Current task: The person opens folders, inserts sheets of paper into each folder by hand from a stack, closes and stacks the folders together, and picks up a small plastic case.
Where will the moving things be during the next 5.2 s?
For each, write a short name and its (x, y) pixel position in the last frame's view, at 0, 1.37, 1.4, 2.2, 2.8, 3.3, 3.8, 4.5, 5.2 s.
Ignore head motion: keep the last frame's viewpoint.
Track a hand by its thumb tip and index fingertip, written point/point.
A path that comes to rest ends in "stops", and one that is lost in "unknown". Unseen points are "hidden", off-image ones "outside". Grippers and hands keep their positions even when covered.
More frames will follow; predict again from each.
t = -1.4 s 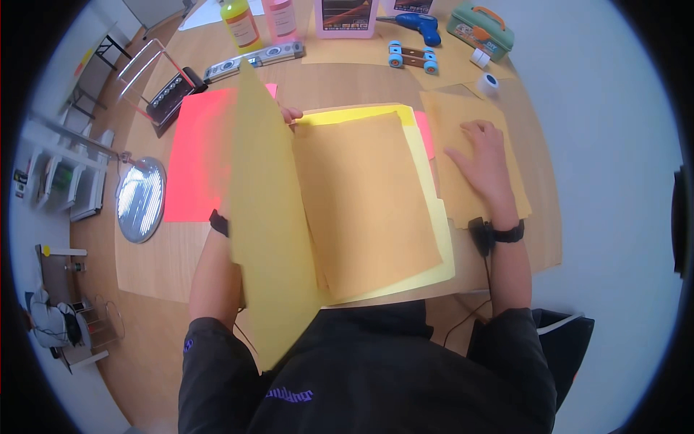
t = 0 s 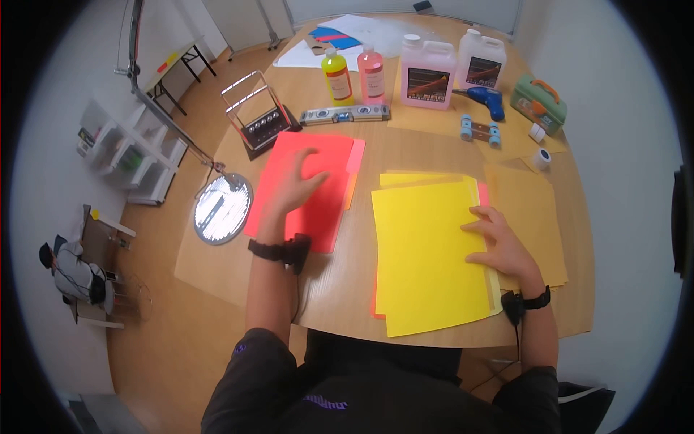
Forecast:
yellow file folder: (432, 256) (436, 189) stops
red file folder: (307, 193) (317, 219) (316, 215) (410, 237) (423, 270) (416, 261) (402, 253) (419, 248) (415, 265)
tan paper sheet: (526, 222) (526, 222) (526, 222) (526, 222) (531, 220) (531, 221) (543, 215) (497, 216) (474, 248)
left hand: (326, 174)/(314, 150) (286, 225)/(266, 217) (284, 220)/(267, 215) (357, 249)/(341, 221) (379, 261)/(367, 221) (414, 228)/(408, 185) (365, 157)/(368, 162) (376, 168)/(375, 173) (391, 219)/(394, 194)
right hand: (469, 262)/(467, 229) (523, 213)/(529, 205) (525, 213)/(531, 204) (535, 219)/(559, 194) (570, 196)/(571, 194) (566, 194)/(563, 188) (573, 200)/(564, 189) (509, 209)/(508, 206) (484, 228)/(494, 203)

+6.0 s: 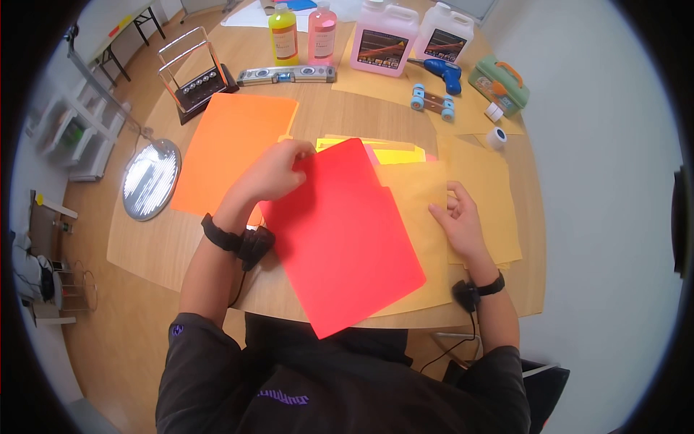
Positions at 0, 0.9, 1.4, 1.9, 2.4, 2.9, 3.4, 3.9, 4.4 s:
red file folder: (342, 233) (332, 237) (334, 243) (327, 243) (326, 236) (321, 233) (327, 233) (328, 234) (321, 234)
tan paper sheet: (414, 230) (396, 232) (387, 234) (380, 234) (378, 226) stops
tan paper sheet: (486, 201) (486, 201) (486, 201) (486, 201) (486, 201) (486, 201) (486, 201) (473, 208) (459, 203)
left hand: (300, 173)/(308, 159) (291, 129)/(313, 133) (301, 141)/(317, 149) (320, 143)/(333, 150) (312, 142)/(316, 153) (310, 142)/(314, 152) (302, 138)/(306, 146) (307, 141)/(311, 148) (306, 135)/(312, 149)
right hand: (432, 205)/(436, 189) (435, 202)/(440, 205) (425, 215)/(436, 202) (418, 231)/(430, 188) (472, 195)/(496, 172) (472, 199)/(499, 177) (478, 198)/(504, 173) (478, 204)/(496, 183) (503, 184)/(517, 153)

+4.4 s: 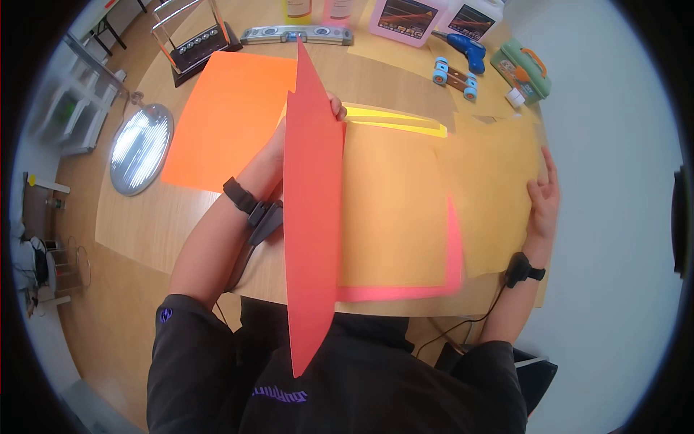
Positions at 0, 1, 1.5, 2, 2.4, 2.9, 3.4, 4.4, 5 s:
tan paper sheet: (488, 193) (399, 207) (401, 203) stops
tan paper sheet: hidden (493, 184) (493, 184) (493, 184) (493, 184) (513, 171) (519, 165) (510, 166) (526, 188)
left hand: (324, 100)/(329, 116) (321, 99)/(336, 113) (322, 99)/(336, 115) (310, 107)/(325, 111) (308, 106)/(324, 112) (330, 102)/(338, 118) (323, 99)/(334, 115) (323, 104)/(335, 118) (326, 106)/(337, 120)
right hand: (529, 178)/(543, 147) (451, 211)/(449, 187) (446, 205)/(455, 177) (495, 183)/(524, 177) (497, 182)/(518, 179) (530, 167)/(543, 166) (524, 170)/(539, 164) (526, 174)/(528, 171) (526, 172)/(522, 167)

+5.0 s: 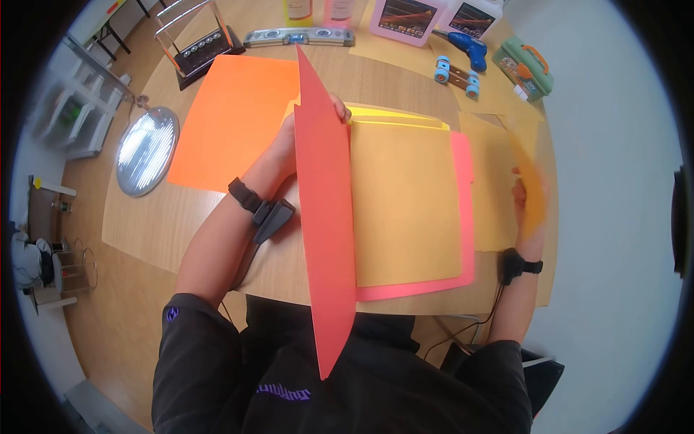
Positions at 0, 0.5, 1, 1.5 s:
tan paper sheet: (527, 182) (416, 197) (410, 204) (411, 205)
right hand: (528, 168)/(525, 163) (461, 188)/(459, 176) (455, 209)/(462, 218) (502, 177)/(524, 166)

